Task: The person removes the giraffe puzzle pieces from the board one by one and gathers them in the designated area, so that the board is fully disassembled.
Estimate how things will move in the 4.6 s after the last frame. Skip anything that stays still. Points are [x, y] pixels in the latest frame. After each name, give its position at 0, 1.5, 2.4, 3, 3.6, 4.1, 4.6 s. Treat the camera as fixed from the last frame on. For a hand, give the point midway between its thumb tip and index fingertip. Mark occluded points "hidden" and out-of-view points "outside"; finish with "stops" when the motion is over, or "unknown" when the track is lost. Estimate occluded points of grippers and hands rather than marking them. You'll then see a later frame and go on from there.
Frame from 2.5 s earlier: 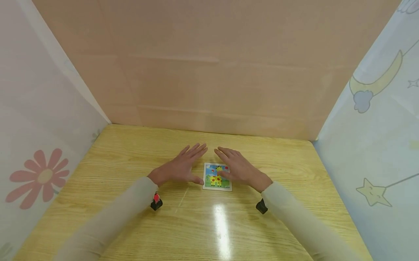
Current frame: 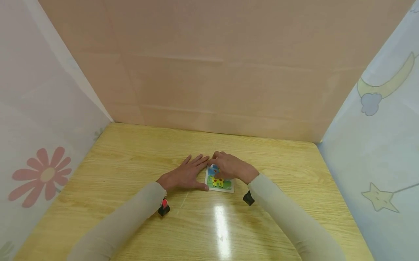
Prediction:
blue puzzle corner piece with white cloud: [213, 169] [213, 169] [213, 168] [213, 168] [215, 166] [226, 164] [239, 166]
right hand: [213, 174] [213, 173] [212, 172] [213, 170] [213, 168] [228, 161] [243, 164]

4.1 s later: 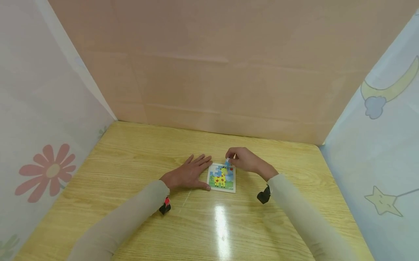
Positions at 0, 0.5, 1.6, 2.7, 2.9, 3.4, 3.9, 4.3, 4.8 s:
blue puzzle corner piece with white cloud: [228, 164] [241, 167] [243, 169] hidden hidden hidden hidden hidden hidden
right hand: [230, 161] [244, 164] [242, 164] [220, 173] [220, 174] [219, 173] [221, 171] stops

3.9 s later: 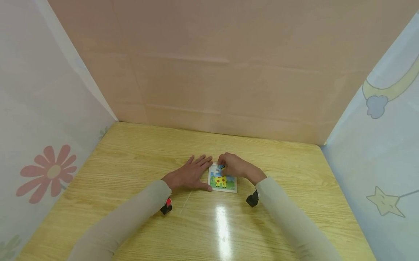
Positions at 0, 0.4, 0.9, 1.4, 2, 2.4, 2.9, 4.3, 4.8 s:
puzzle piece with giraffe head: [222, 168] [223, 168] [223, 168] [224, 168] [236, 164] [251, 166] [257, 168] [255, 169] hidden
right hand: [222, 171] [223, 171] [225, 169] [226, 168] [241, 163] [256, 164] [262, 167] [258, 165] [245, 168]

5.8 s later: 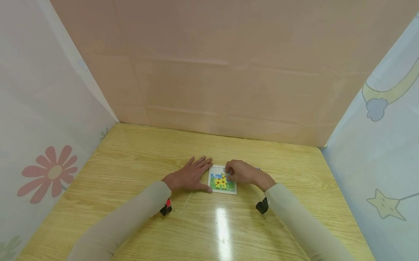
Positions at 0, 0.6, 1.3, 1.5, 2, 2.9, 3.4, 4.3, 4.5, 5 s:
blue puzzle corner piece with red dot: [231, 172] [231, 173] [231, 170] [234, 168] [248, 167] [267, 171] stops
right hand: [229, 178] [229, 178] [230, 171] [233, 169] [249, 166] [269, 169] [270, 171] [269, 171] [268, 171] [257, 169]

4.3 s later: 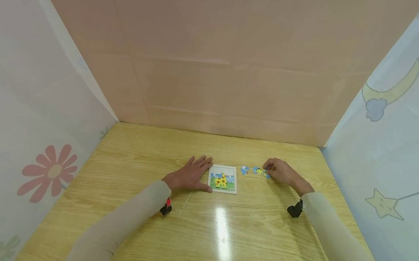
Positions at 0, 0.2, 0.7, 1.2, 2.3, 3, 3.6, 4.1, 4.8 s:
blue and green puzzle edge piece: [214, 178] [214, 178] [214, 178] [214, 178] [213, 177] [214, 177] [214, 176] [221, 174] [239, 179]
right hand: [269, 171] [269, 171] [257, 169] [235, 171] [216, 180] [217, 180] [217, 182] [224, 178] [244, 182]

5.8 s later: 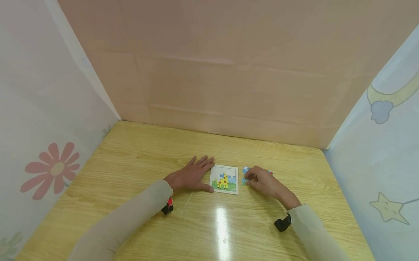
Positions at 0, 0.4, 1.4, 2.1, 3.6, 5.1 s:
puzzle piece with yellow giraffe body: [224, 179] [224, 179] [223, 178] [223, 179] [224, 178] [254, 179]
right hand: [250, 183] [243, 181] [226, 180] [226, 181] [226, 176] [259, 176]

